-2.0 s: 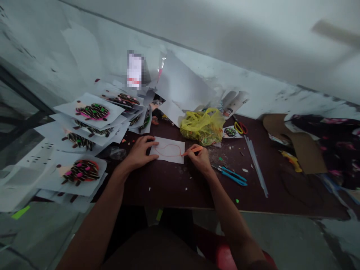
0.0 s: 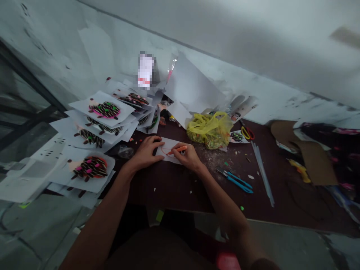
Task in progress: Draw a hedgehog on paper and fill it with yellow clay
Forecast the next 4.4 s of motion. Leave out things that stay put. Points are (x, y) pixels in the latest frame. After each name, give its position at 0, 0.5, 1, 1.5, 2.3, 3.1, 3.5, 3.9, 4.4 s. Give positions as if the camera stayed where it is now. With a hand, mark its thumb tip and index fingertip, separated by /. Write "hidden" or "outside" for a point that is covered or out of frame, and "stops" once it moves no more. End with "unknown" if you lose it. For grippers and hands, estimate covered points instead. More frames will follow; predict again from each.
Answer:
orange marker pen: (178, 150) (192, 146) (186, 148) (181, 148) (181, 147) (178, 147) (179, 147) (177, 147) (181, 147)
left hand: (163, 156)/(166, 144) (164, 155)/(167, 141) (168, 156)/(176, 143) stops
right hand: (173, 150)/(170, 153) (186, 144)/(183, 144) (181, 147)/(179, 148) (177, 147)/(175, 148) (176, 145)/(174, 148) (173, 146)/(171, 149) (175, 145)/(172, 149) (172, 146)/(170, 148) (176, 146)/(174, 148)

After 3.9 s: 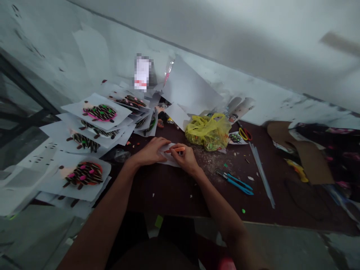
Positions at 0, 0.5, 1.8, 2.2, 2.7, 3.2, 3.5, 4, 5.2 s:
orange marker pen: (175, 150) (179, 149) (185, 148) (184, 150) (182, 151) (182, 150) (182, 150) (183, 152) (186, 154)
right hand: (170, 149)/(168, 151) (175, 148)/(172, 151) (181, 145)/(179, 148) (179, 149)/(177, 151) (177, 148)/(176, 151) (177, 148)/(175, 151) (178, 148)/(176, 152) (179, 149)/(178, 154) (181, 151)/(180, 157)

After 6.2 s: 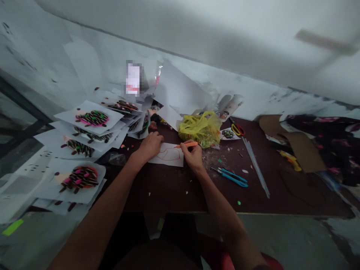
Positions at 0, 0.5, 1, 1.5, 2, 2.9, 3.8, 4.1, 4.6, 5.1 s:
orange marker pen: (187, 146) (179, 149) (175, 150) (176, 150) (176, 151) (176, 152) (180, 143) (180, 147) (179, 149) (167, 153)
right hand: (181, 143)/(181, 148) (174, 147)/(172, 152) (169, 150)/(166, 150) (172, 148)/(169, 151) (171, 149)/(168, 153) (172, 149)/(169, 155) (175, 142)/(176, 146) (176, 143)/(177, 150) (172, 147)/(173, 150) (162, 152)/(161, 153)

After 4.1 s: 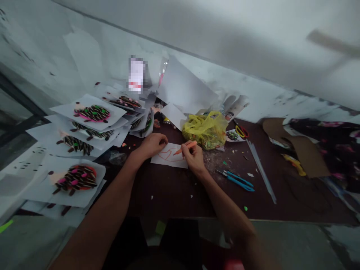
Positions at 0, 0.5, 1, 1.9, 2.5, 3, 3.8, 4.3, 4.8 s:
orange marker pen: (186, 148) (185, 150) (172, 154) (183, 149) (179, 154) (173, 156) stops
right hand: (182, 143)/(182, 151) (178, 148)/(178, 150) (167, 153)/(165, 154) (179, 147)/(176, 150) (173, 151)/(170, 156) (168, 153)/(165, 155) stops

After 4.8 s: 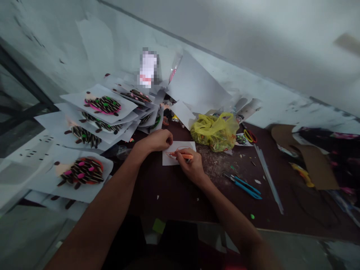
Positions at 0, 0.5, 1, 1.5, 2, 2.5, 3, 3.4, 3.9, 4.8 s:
orange marker pen: (182, 156) (185, 154) (185, 155) (187, 154) (187, 154) (188, 152) (190, 152) (190, 151) (185, 155) (186, 155)
right hand: (177, 153)/(174, 155) (180, 151)/(177, 153) (180, 152)/(177, 155) (182, 150)/(179, 153) (183, 151)/(179, 155) (184, 150)/(181, 153) (185, 148)/(182, 151) (185, 149)/(182, 152) (181, 152)/(178, 155) (180, 152)/(177, 155)

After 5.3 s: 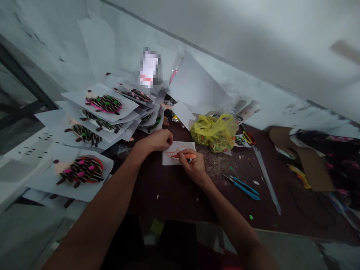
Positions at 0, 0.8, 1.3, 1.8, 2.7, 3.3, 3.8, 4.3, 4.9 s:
orange marker pen: (184, 156) (187, 155) (187, 156) (188, 155) (192, 153) (190, 154) (199, 149) (195, 157) (193, 159)
left hand: (166, 145)/(170, 145) (165, 145)/(171, 145) (166, 144)/(170, 145) (165, 145)/(170, 145) (166, 145)/(170, 145) (168, 143)/(172, 142) (170, 141)/(172, 143) (173, 138)/(174, 140) (177, 140)/(180, 142)
right hand: (179, 153)/(176, 157) (182, 152)/(178, 157) (182, 153)/(179, 157) (184, 152)/(181, 156) (187, 151)/(183, 156) (186, 150)/(183, 156) (196, 144)/(192, 151) (191, 154)/(188, 161) (189, 156)/(184, 161)

